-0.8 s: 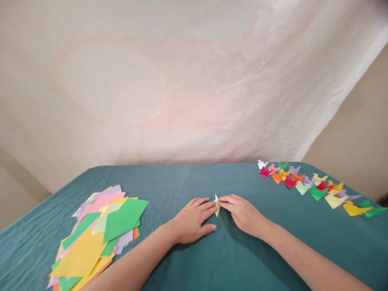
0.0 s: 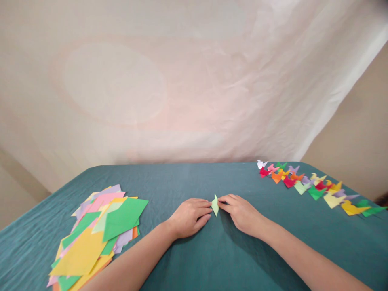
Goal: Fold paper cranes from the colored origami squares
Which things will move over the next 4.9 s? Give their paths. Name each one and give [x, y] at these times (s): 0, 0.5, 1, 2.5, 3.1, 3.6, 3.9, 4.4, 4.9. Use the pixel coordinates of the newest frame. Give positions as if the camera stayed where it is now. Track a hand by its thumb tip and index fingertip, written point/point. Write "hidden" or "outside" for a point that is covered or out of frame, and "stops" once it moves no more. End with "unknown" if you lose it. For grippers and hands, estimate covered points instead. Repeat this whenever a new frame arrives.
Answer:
left hand: [210, 217]/[217, 213] [210, 218]/[218, 214] [211, 219]/[218, 215] [212, 217]/[219, 208] [212, 216]/[218, 207] stops

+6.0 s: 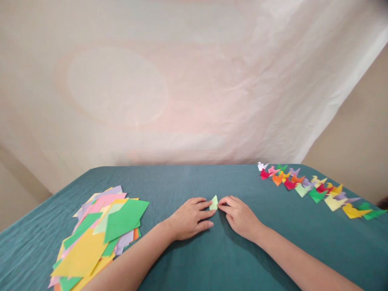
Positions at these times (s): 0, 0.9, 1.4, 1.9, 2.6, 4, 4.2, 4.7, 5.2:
left hand: [213, 226]/[218, 213] [214, 226]/[218, 209] [214, 223]/[218, 210] [213, 222]/[218, 213] [212, 222]/[217, 215] [211, 220]/[213, 219] [213, 221]/[219, 208] [213, 223]/[218, 208] [213, 221]/[218, 213]
right hand: [229, 211]/[217, 210] [228, 210]/[217, 209] [229, 211]/[217, 209] [229, 210]/[218, 209] [228, 211]/[214, 206] [217, 217]/[210, 206] stops

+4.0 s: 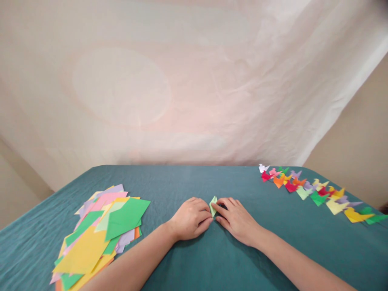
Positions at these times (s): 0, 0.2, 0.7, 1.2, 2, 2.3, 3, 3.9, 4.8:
light green origami paper: [213, 206] [214, 206] [214, 206] [214, 206] [214, 206] [215, 205] [213, 206] [209, 209] [214, 218]
left hand: [212, 221]/[214, 220] [214, 222]/[220, 209] [214, 223]/[220, 208] [214, 222]/[219, 214] [215, 222]/[218, 214] [216, 229]/[220, 215] [212, 221]/[218, 219] [209, 215]/[206, 202] [216, 215]/[213, 218]
right hand: [217, 218]/[211, 207] [218, 217]/[213, 210] [219, 215]/[213, 209] [217, 215]/[212, 206] [219, 210]/[214, 208] [221, 209]/[218, 206] [216, 206]/[218, 206] [212, 207]/[212, 199] [213, 217]/[214, 224]

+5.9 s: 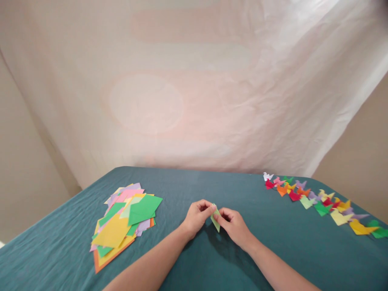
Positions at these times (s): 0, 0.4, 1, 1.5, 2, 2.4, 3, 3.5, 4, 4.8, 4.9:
light green origami paper: [216, 217] [215, 218] [217, 214] [218, 211] [216, 207] [216, 207] [218, 215] [218, 218] [218, 220] [213, 217] [213, 217]
left hand: [216, 207]/[215, 212] [215, 206]/[212, 211] [211, 200]/[214, 204] [217, 209]/[214, 213] [214, 205]/[212, 210] [215, 206]/[214, 211] [220, 213]/[218, 218] [220, 216]/[218, 221] [220, 218]/[217, 223] [219, 211]/[220, 216] [219, 211]/[220, 216]
right hand: [215, 214]/[218, 224] [213, 216]/[218, 224] [216, 212]/[216, 219] [217, 210]/[218, 218] [215, 214]/[216, 220] [214, 214]/[217, 224] [223, 205]/[221, 210] [222, 207]/[218, 204] [221, 211]/[216, 205] [222, 210]/[220, 212] [222, 211]/[220, 212]

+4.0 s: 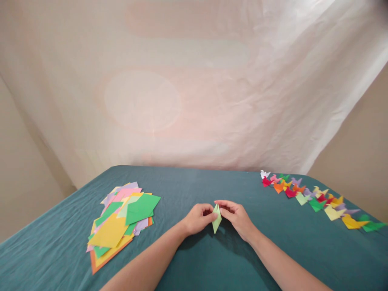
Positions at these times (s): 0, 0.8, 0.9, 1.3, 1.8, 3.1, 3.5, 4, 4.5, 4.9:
light green origami paper: [216, 217] [212, 215] [212, 215] [211, 214] [211, 214] [212, 212] stops
left hand: [219, 216]/[216, 220] [218, 209]/[218, 214] [218, 209]/[218, 214] [218, 209]/[218, 213] [218, 207]/[217, 212] [217, 206]/[219, 208] [216, 206]/[219, 208] [217, 206]/[219, 209] stops
right hand: [219, 209]/[215, 203] [220, 208]/[218, 210] [221, 208]/[219, 210] [221, 209]/[219, 211] [221, 208]/[219, 211] [221, 209]/[219, 211] [221, 208]/[220, 211] [220, 208]/[220, 213] stops

